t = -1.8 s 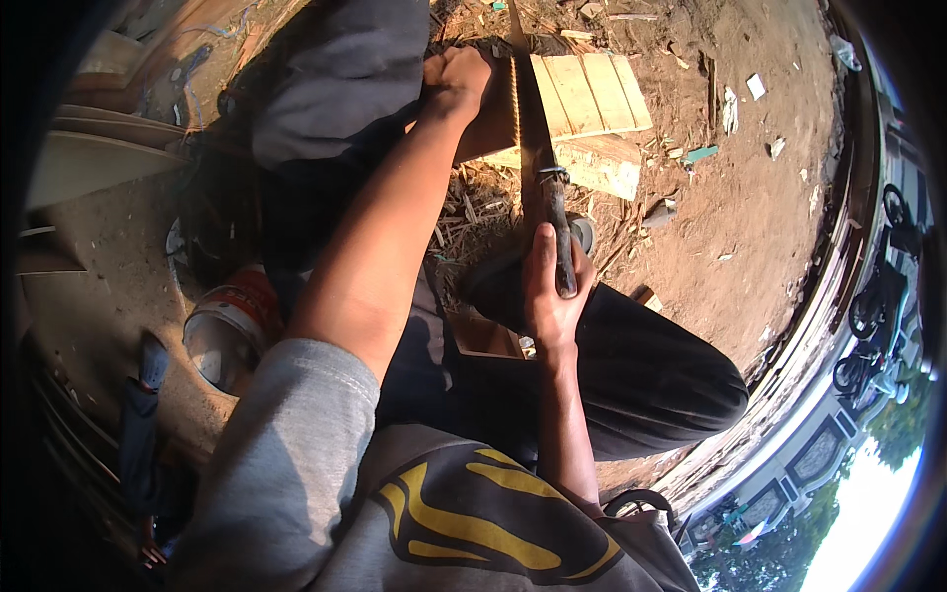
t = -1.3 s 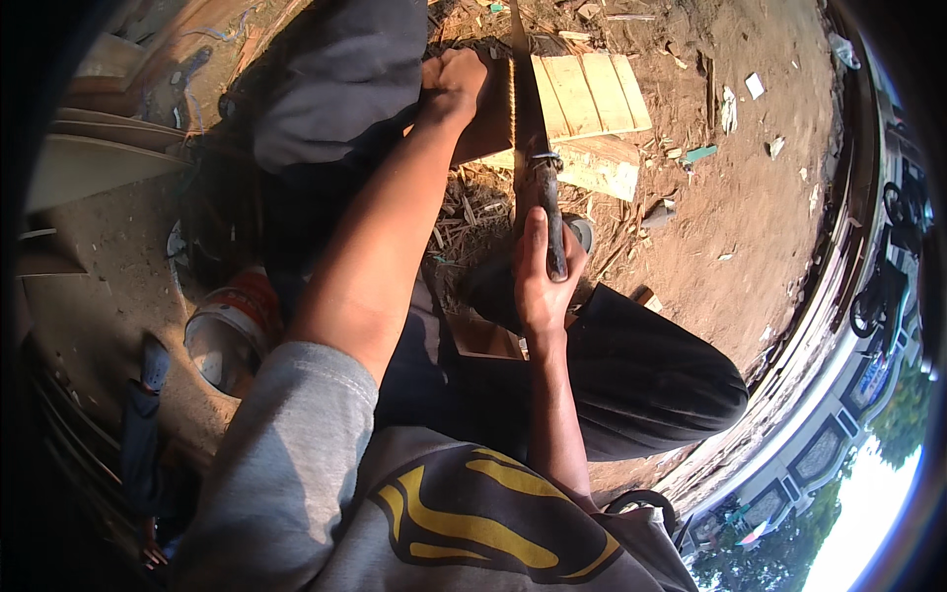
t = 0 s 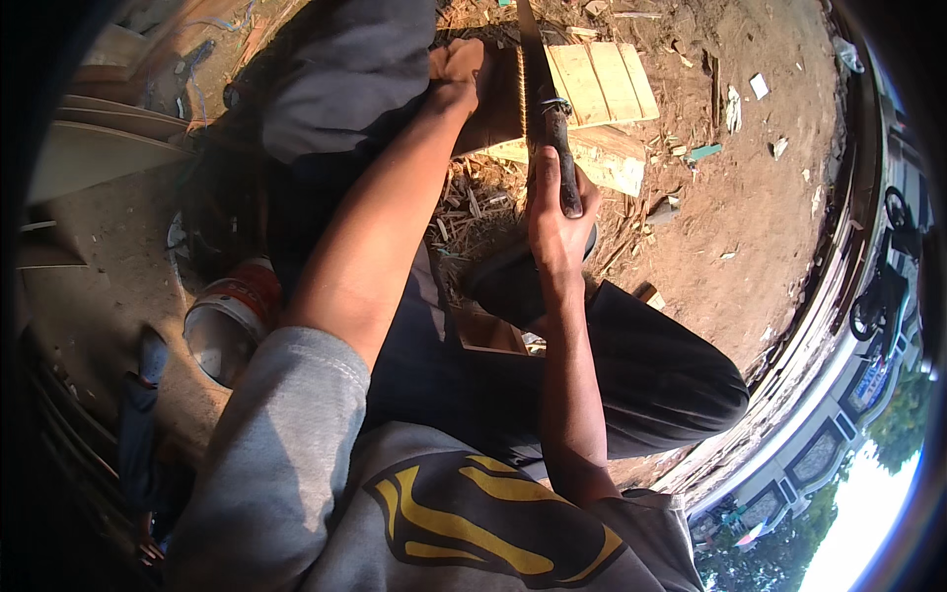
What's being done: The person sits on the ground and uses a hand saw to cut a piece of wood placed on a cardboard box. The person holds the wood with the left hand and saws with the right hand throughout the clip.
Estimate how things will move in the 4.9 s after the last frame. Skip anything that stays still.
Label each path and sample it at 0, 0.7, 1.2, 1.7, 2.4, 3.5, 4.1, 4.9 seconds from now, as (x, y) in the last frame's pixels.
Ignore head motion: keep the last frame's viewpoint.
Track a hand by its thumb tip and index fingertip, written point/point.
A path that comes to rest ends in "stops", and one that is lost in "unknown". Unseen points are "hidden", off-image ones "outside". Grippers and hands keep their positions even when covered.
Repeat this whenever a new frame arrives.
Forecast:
hand saw with dark handle: (547, 98) (544, 139) (546, 157) (547, 160) (543, 160) (544, 100) (536, 103) (540, 189)
right hand: (545, 163)/(536, 201) (543, 209)/(535, 242) (544, 227)/(533, 260) (546, 229)/(538, 262) (540, 224)/(532, 258) (542, 167)/(532, 203) (539, 164)/(530, 202) (542, 259)/(537, 291)

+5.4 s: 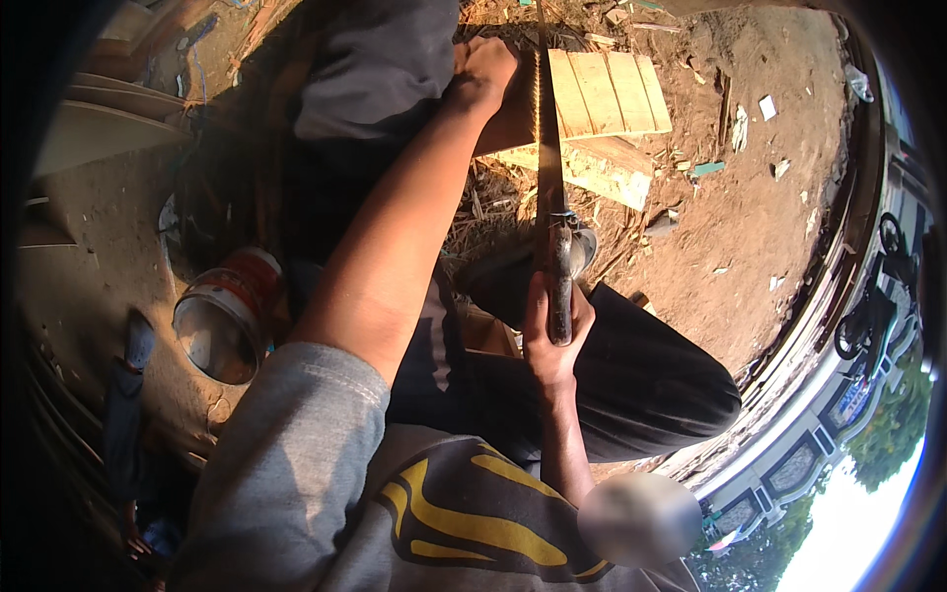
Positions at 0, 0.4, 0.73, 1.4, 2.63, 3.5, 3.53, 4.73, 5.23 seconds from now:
hand saw with dark handle: (555, 201) (563, 178) (561, 104) (548, 209) (571, 121) (552, 217) (546, 202) (553, 120) (561, 109)
left hand: (455, 66)/(468, 75) (449, 59)/(454, 71) (446, 70)/(461, 82) (448, 58)/(456, 73) (442, 59)/(454, 76) (429, 59)/(436, 55) (420, 58)/(424, 57) (440, 58)/(442, 68) (447, 59)/(449, 57)
right hand: (542, 270)/(540, 289) (552, 259)/(547, 273) (549, 187)/(545, 208) (533, 285)/(531, 293) (553, 195)/(546, 212) (535, 292)/(530, 303) (532, 286)/(527, 296) (537, 197)/(534, 212) (550, 181)/(544, 199)

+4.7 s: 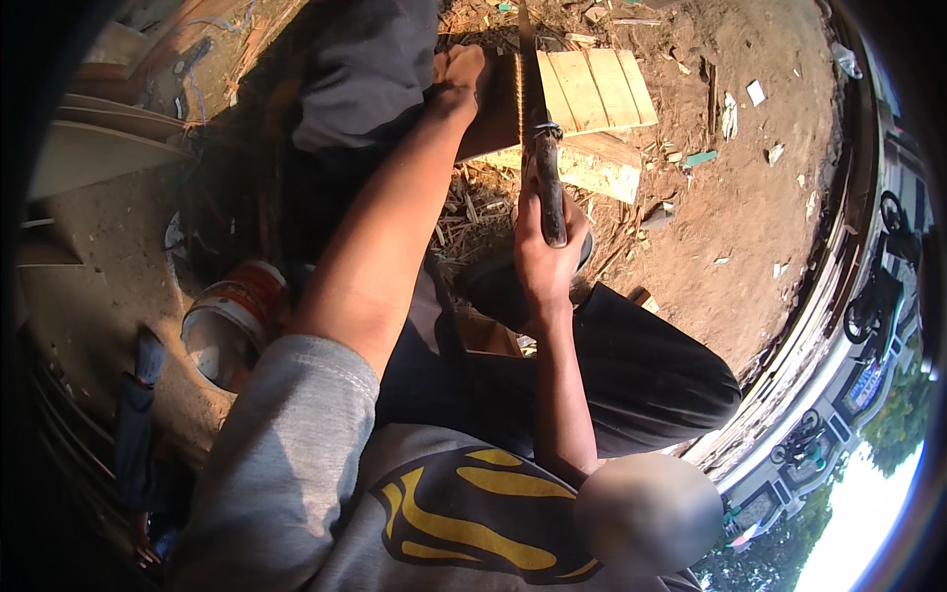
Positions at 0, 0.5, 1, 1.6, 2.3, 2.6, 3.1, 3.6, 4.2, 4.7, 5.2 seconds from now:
hand saw with dark handle: (540, 120) (547, 109) (554, 112) (553, 208) (539, 163) (544, 180) (552, 211) (547, 205) (533, 103) (557, 99) (544, 93)
left hand: (433, 67)/(436, 77) (440, 68)/(442, 65) (443, 62)/(450, 82) (428, 52)/(430, 68) (429, 60)/(435, 76) (434, 58)/(435, 75) (450, 52)/(450, 68) (438, 59)/(442, 75) (419, 55)/(420, 71) stops
right hand: (528, 197)/(527, 211) (541, 180)/(536, 198) (542, 184)/(538, 200) (547, 293)/(545, 304) (530, 243)/(524, 255) (530, 262)/(528, 268) (538, 290)/(535, 299) (533, 288)/(531, 290) (528, 177)/(524, 195) (549, 171)/(545, 187) (535, 165)/(532, 182)

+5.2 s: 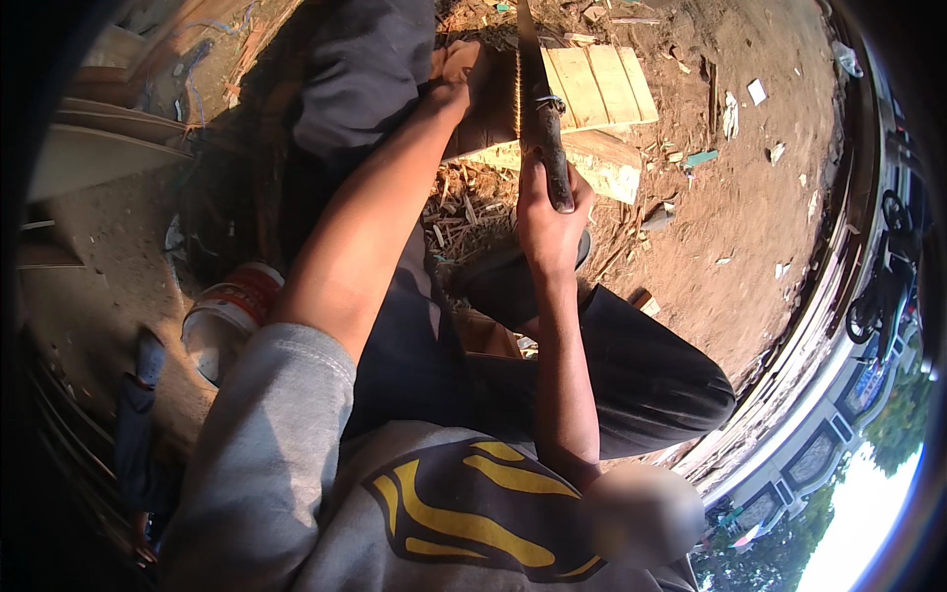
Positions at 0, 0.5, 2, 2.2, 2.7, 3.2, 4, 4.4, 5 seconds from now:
hand saw with dark handle: (540, 93) (545, 96) (551, 146) (544, 184) (555, 199) (544, 160) (549, 211) (545, 140) (548, 207)
left hand: (418, 62)/(418, 72) (438, 51)/(433, 68) (437, 59)/(430, 70) (447, 61)/(451, 57) (444, 60)/(443, 70) (444, 65)/(443, 64) (438, 64)/(457, 52) (435, 58)/(442, 63) (468, 63)/(476, 57)
right hand: (531, 166)/(529, 183) (534, 173)/(532, 186) (544, 224)/(536, 236) (527, 265)/(526, 277) (525, 294)/(536, 292) (529, 234)/(527, 250) (531, 290)/(531, 307) (532, 217)/(528, 234) (534, 288)/(534, 298)

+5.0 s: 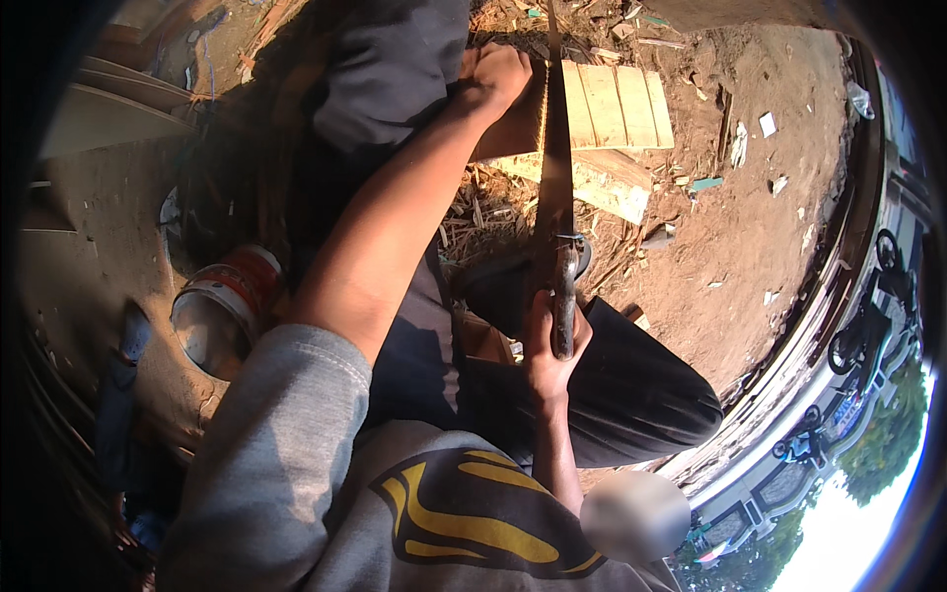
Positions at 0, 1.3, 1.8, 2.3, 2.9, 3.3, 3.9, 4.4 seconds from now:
hand saw with dark handle: (559, 219) (566, 148) (566, 149) (568, 145) (554, 216) (560, 185) (558, 216) (555, 207)
left hand: (489, 65)/(499, 60) (464, 56)/(462, 77) (490, 62)/(493, 64) (458, 53)/(457, 62) (480, 58)/(479, 66) (466, 59)/(466, 78) (465, 59)/(470, 65) (456, 57)/(468, 57)
right hand: (539, 298)/(537, 307) (542, 228)/(539, 236) (539, 227)/(535, 234) (541, 223)/(535, 231) (530, 293)/(525, 309) (535, 258)/(530, 264) (533, 283)/(528, 292) (534, 276)/(529, 289)

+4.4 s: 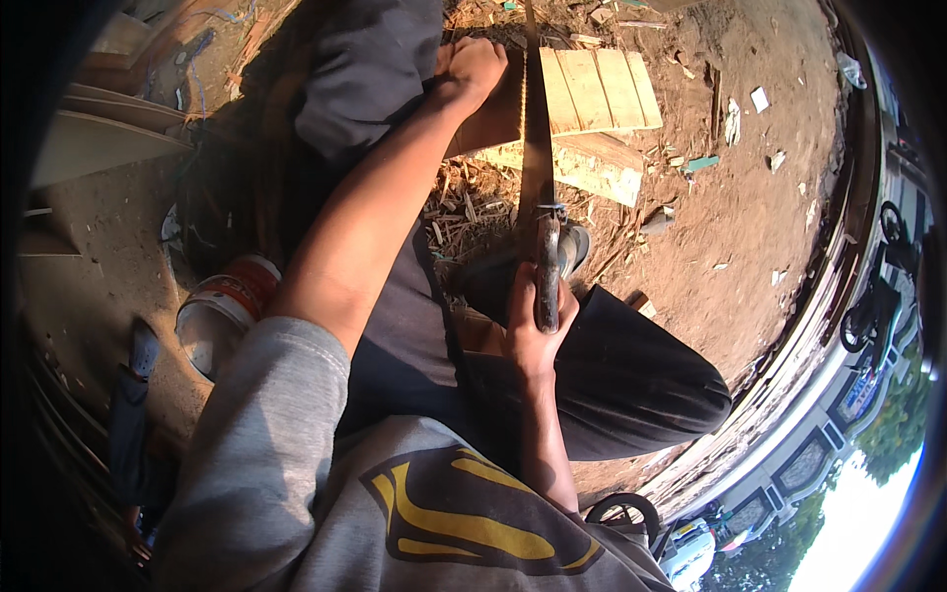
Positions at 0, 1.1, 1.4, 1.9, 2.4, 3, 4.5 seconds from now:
hand saw with dark handle: (542, 192) (561, 112) (558, 191) (550, 157) (554, 160) (548, 96) (540, 142)
left hand: (437, 56)/(449, 55) (448, 53)/(456, 74) (451, 55)/(453, 70) (441, 57)/(446, 67) (445, 57)/(442, 70) (445, 54)/(442, 75) (441, 51)/(433, 73)
right hand: (525, 264)/(521, 278) (537, 196)/(533, 209) (531, 264)/(526, 269) (531, 242)/(526, 247) (534, 242)/(529, 247) (523, 186)/(522, 194) (522, 228)/(517, 233)

